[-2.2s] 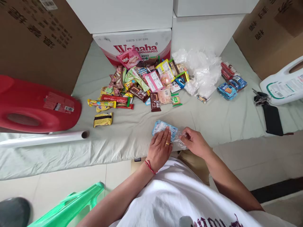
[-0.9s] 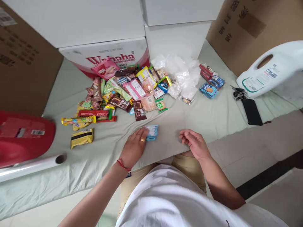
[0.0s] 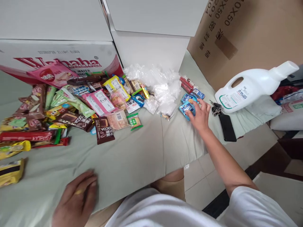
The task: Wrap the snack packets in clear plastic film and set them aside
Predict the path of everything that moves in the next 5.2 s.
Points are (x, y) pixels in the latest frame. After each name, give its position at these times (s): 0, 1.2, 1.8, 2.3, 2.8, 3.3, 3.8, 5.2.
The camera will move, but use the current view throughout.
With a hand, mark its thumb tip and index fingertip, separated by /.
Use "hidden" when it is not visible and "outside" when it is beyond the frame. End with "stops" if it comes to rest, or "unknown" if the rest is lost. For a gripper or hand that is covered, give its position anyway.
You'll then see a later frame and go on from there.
light blue snack packet in film: (188, 108) (187, 65) stops
bunch of wrapped blue and red snack packets: (192, 93) (195, 64) stops
clear plastic film sheet: (151, 105) (151, 105) (151, 105) (150, 105) (119, 142) (120, 142) (117, 152) (117, 146)
right hand: (186, 110)/(191, 101) (184, 68)/(194, 63) unknown

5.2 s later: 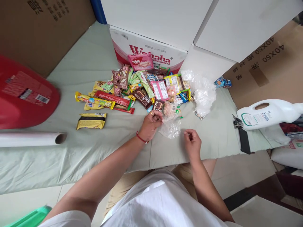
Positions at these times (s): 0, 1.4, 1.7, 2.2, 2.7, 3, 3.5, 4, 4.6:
clear plastic film sheet: (170, 125) (179, 127) (177, 127) (177, 131) (172, 135) (172, 134) (166, 134) (165, 146) (161, 146)
left hand: (166, 123)/(160, 116) (172, 136)/(173, 137) (167, 137)/(169, 138) (178, 137)/(176, 133) (153, 126)/(147, 127) (155, 131)/(152, 132) (163, 142)/(158, 140) (152, 142)/(149, 143) (121, 145)/(116, 141)
right hand: (186, 132)/(185, 132) (191, 132)/(190, 134) (186, 135)/(186, 133) (181, 140)/(182, 132) (189, 146)/(189, 141) (185, 141)/(184, 138) (166, 141)/(165, 141) (177, 139)/(176, 138) (184, 147)/(184, 135)

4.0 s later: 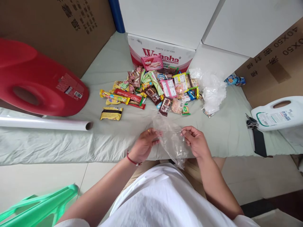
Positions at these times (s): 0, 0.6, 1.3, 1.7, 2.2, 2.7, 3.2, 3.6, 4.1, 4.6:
clear plastic film sheet: (171, 139) (168, 139) (177, 143) (177, 138) (176, 138) (172, 140) stops
pale pink snack packet with barcode: (177, 107) (177, 107) (177, 107) (177, 107) (184, 106) (175, 131) (168, 133) stops
pale pink snack packet: (181, 88) (181, 88) (181, 88) (181, 88) (181, 88) (181, 88) (181, 88) (181, 88) (175, 91) (170, 98)
yellow wafer packet: (180, 79) (180, 79) (180, 79) (180, 79) (180, 79) (180, 79) (180, 79) (180, 79) (180, 79) (173, 87)
left hand: (159, 133)/(157, 135) (133, 134)/(130, 130) (157, 135)/(159, 126) (157, 127)/(161, 122) (166, 132)/(166, 120) (163, 129)/(166, 120) (159, 126)/(162, 118) (157, 125)/(159, 116) stops
right hand: (182, 131)/(182, 131) (190, 142)/(191, 130) (193, 127)/(194, 131) (195, 114)/(193, 112) (183, 105)/(188, 107) (180, 126)/(178, 133) (170, 134)/(171, 126) (183, 108)/(182, 109) (171, 91)/(174, 87) (168, 99)/(165, 96)

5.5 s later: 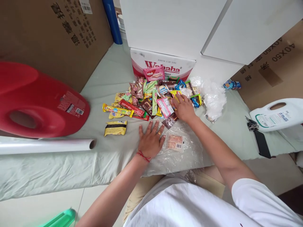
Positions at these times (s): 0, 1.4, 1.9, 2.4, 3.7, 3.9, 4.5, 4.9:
clear plastic film sheet: (179, 151) (179, 149) (183, 146) (182, 140) (178, 140) (183, 141) (190, 147) (189, 144)
pale pink snack packet with barcode: (176, 143) (176, 142) (179, 141) (179, 141) (172, 139) (176, 140) (184, 144) (186, 143)
pale pink snack packet: hidden (176, 140) (179, 140) (179, 140) (172, 139) (175, 139) (182, 143) (183, 142)
yellow wafer packet: (176, 95) (182, 102) stops
left hand: (164, 135)/(164, 126) (162, 133)/(161, 123) (158, 173)/(163, 153) (156, 139)/(154, 145) (162, 123)/(159, 126) (171, 133)/(165, 133) (178, 146)/(178, 140) (179, 147)/(180, 142)
right hand: (176, 107)/(173, 99) (175, 157)/(175, 136) (195, 160)/(189, 159) (194, 137)/(197, 144) (176, 151)/(165, 145) (177, 151)/(165, 145) (194, 147)/(194, 142) (190, 148)/(194, 151)

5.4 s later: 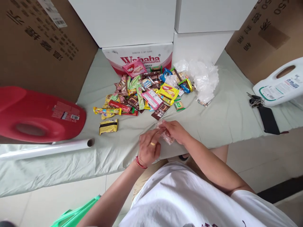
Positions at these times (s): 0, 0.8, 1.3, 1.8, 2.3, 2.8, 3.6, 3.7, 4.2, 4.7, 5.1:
clear plastic film sheet: (165, 132) (161, 119) (197, 121) (219, 110) (236, 102) stops
pale pink snack packet with barcode: (165, 133) (161, 119) (197, 121) (219, 110) (236, 102) stops
pale pink snack packet: (165, 132) (161, 119) hidden hidden hidden hidden hidden hidden hidden hidden hidden
clear plastic film sheet: hidden hidden hidden (204, 95) (203, 97) (182, 124) (173, 124) (175, 123) (177, 120) (177, 121) (183, 127)
left hand: (158, 141)/(163, 131) (162, 127)/(164, 120) (187, 130)/(185, 128) (134, 137)/(133, 135) (132, 140)/(131, 137) (170, 120)/(172, 123) (164, 114)/(164, 118) (162, 112)/(163, 117) (173, 123)/(170, 116) (171, 123)/(169, 112) (168, 123)/(166, 120)
right hand: (160, 121)/(160, 130) (171, 122)/(169, 115) (200, 123)/(197, 120) unknown

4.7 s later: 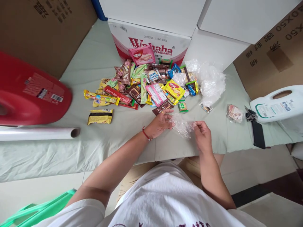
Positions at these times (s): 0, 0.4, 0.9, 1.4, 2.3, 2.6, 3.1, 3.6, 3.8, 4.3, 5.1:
clear plastic film sheet: (182, 125) (188, 132) (194, 132) (194, 132) (178, 144) (178, 144) (188, 144) (191, 139) (186, 137) (169, 124) (178, 126)
left hand: (176, 125)/(173, 112) (172, 125)/(169, 121) (187, 135)/(179, 146) (183, 135)/(177, 139) (151, 148)/(141, 156) (174, 124)/(171, 125) (196, 126)/(188, 128) (187, 127)/(182, 127) (162, 122)/(156, 124) (139, 120)/(133, 110) (159, 131)/(161, 133)
right hand: (193, 124)/(193, 125) (203, 126)/(205, 127) (204, 131)/(206, 132) (205, 135)/(206, 136) (203, 138)/(202, 139) (202, 137)/(198, 137) (210, 128)/(206, 125) (197, 127)/(191, 129) (203, 126)/(199, 129) (193, 125)/(194, 128) (194, 122)/(193, 125)

